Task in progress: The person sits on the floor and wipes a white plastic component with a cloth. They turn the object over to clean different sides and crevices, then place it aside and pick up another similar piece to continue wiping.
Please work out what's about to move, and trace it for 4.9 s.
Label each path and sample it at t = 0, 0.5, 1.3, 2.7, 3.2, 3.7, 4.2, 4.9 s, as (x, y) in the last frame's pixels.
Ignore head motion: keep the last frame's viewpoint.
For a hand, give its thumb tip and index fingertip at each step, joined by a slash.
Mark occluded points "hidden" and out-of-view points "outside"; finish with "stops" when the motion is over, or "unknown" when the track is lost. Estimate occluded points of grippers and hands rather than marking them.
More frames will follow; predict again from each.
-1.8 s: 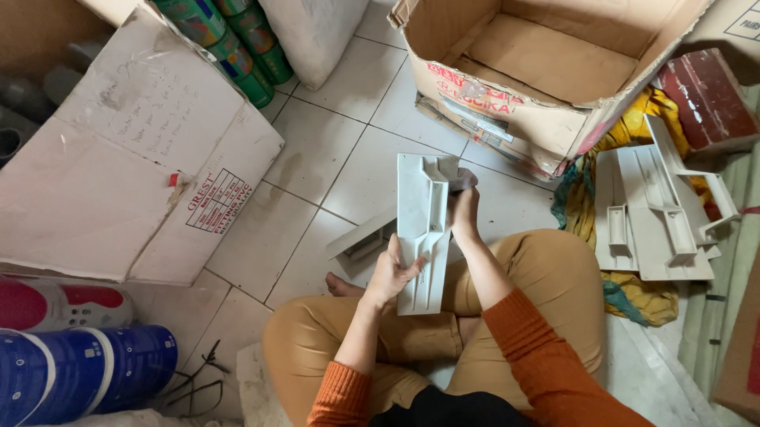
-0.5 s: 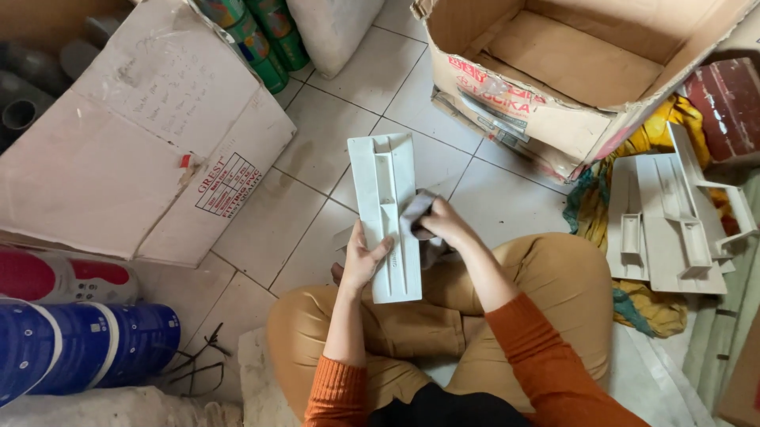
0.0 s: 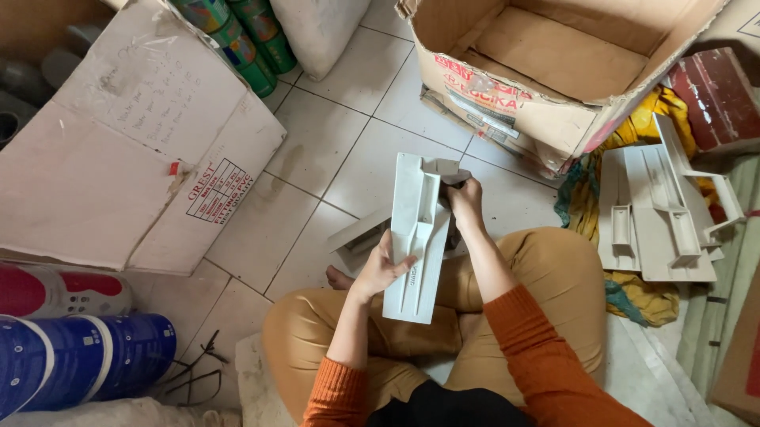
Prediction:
white plastic plastering trowel: (419, 237) (421, 248) (399, 233) (410, 242) (407, 250) (336, 210) (297, 233) (302, 235)
grey wiping cloth: (449, 174) (466, 174) (429, 180) (440, 178) (448, 180) (415, 212) (402, 228) (389, 233)
left hand: (421, 257)/(405, 242) (424, 267)/(410, 252) (406, 249)/(393, 235) (416, 258)/(403, 242) (408, 265)/(402, 251) (382, 237)/(334, 209) (278, 230)/(311, 208) (280, 232)/(321, 207)
right hand: (443, 183)/(445, 178) (457, 168)/(462, 167) (420, 207)/(434, 168) (431, 196)/(440, 161) (457, 187)/(451, 179) (419, 201)/(417, 195) (396, 211)/(393, 200) (379, 225)/(381, 218)

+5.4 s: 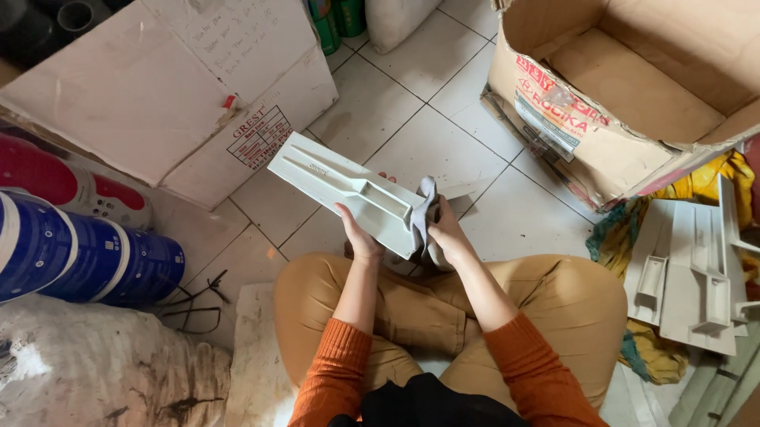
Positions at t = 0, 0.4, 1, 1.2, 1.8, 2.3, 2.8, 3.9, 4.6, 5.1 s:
grey wiping cloth: (425, 218) (423, 221) (423, 226) (441, 223) (397, 216) (419, 209) (403, 219) (410, 234) (415, 219) (415, 222)
left hand: (330, 187)/(369, 172) (334, 195)/(366, 183) (332, 176)/(364, 177) (319, 189)/(359, 170) (314, 196)/(346, 179) (315, 192)/(351, 176) (313, 194)/(348, 179) (323, 196)/(358, 179) (316, 198)/(348, 179) (333, 163)/(364, 182)
right hand: (416, 219)/(421, 200) (420, 216)/(425, 205) (412, 227)/(421, 206) (437, 208)/(445, 191) (402, 228)/(393, 220) (427, 210)/(418, 200) (414, 226)/(395, 222) (420, 230)/(406, 227) (418, 215)/(414, 203) (408, 225)/(403, 198)

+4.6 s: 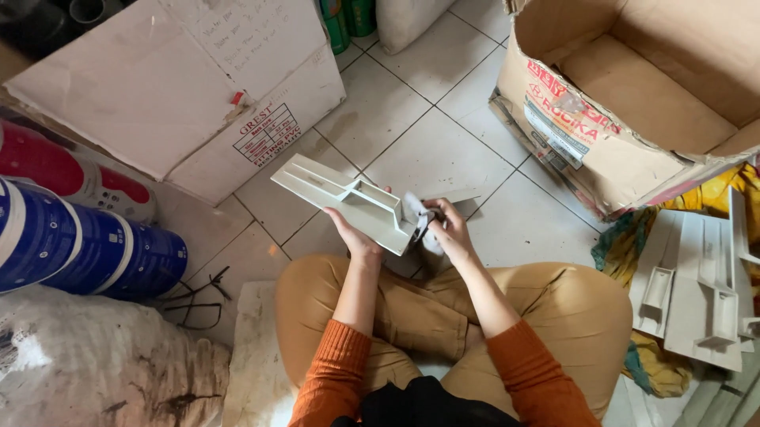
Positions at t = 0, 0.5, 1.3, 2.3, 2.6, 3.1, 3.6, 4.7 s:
white plastic plastering trowel: (346, 202) (357, 194) (371, 206) (362, 201) (370, 203) (361, 198) (353, 197) (346, 195)
grey wiping cloth: (422, 222) (422, 225) (450, 220) (456, 216) (457, 229) (412, 202) (412, 221) (428, 207)
left hand: (324, 198)/(356, 180) (343, 164)/(372, 183) (342, 192)/(386, 188) (332, 202)/(372, 180) (337, 202)/(383, 179) (335, 194)/(377, 180) (332, 195)/(370, 180) (320, 204)/(361, 176)
right hand: (425, 218)/(421, 206) (415, 228)/(411, 201) (445, 208)/(457, 190) (465, 201)/(471, 190) (477, 191)/(474, 194) (406, 226)/(413, 207) (425, 225)/(417, 231) (420, 218)/(424, 209)

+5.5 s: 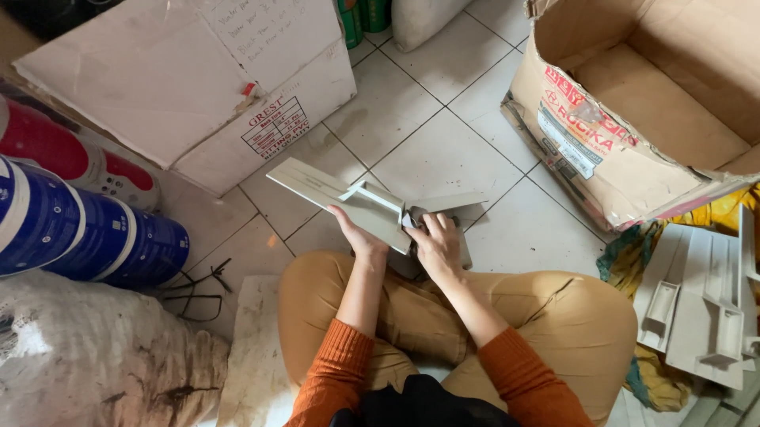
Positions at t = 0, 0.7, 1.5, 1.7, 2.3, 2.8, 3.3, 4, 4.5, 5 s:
white plastic plastering trowel: (344, 204) (350, 194) (366, 196) (376, 199) (387, 193) (391, 194) (429, 211) (405, 197) (404, 205) (412, 207)
grey wiping cloth: (412, 221) (422, 228) (424, 209) (434, 210) (480, 199) (432, 215) (484, 196) (441, 227) (408, 237) (421, 235)
left hand: (329, 203)/(359, 187) (343, 200)/(368, 186) (348, 199)/(395, 180) (357, 192)/(403, 182) (354, 196)/(420, 183) (362, 179)/(417, 181) (395, 197)/(437, 208) (394, 190)/(418, 198) (378, 187)/(412, 203) (421, 241)/(417, 213)
right hand: (421, 230)/(410, 232) (417, 238)/(423, 234) (431, 215)/(427, 212) (438, 211)/(433, 207) (494, 189)/(502, 186) (431, 248)/(436, 235) (470, 193)/(474, 192) (448, 235)/(445, 230) (412, 237)/(420, 238) (423, 223)/(439, 222)

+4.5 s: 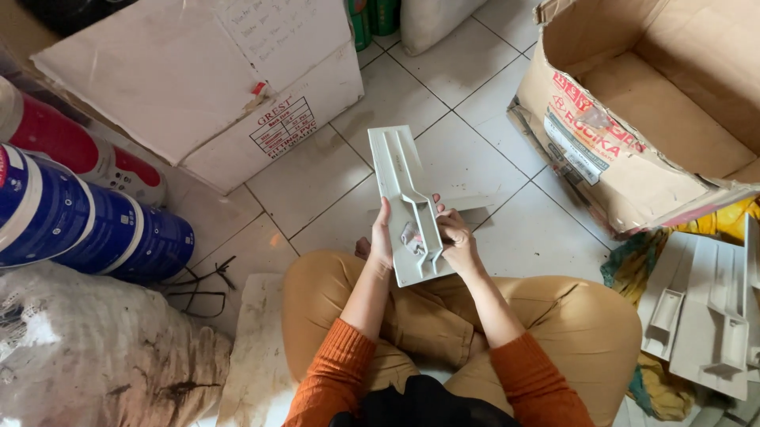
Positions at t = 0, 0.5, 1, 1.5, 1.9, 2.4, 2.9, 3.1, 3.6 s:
white plastic plastering trowel: (411, 205) (418, 208) (426, 204) (433, 210) (429, 211) (434, 211) stops
grey wiping cloth: (413, 237) (426, 236) (426, 233) (439, 231) (435, 226) (438, 228) hidden hidden hidden
left hand: (385, 187)/(419, 204) (426, 242)/(422, 214) (430, 232)/(429, 207) (433, 205)/(449, 220) (431, 212)/(431, 212) (436, 221)/(435, 215) (441, 229)/(432, 218) (438, 223)/(427, 215) (447, 225)/(442, 211)
right hand: (418, 238)/(425, 238) (429, 224)/(445, 224) (429, 240)/(437, 220) (433, 221)/(461, 194) (437, 221)/(450, 193) (434, 220)/(449, 195) (447, 207)/(457, 188) (442, 217)/(454, 190) (437, 217)/(458, 186)

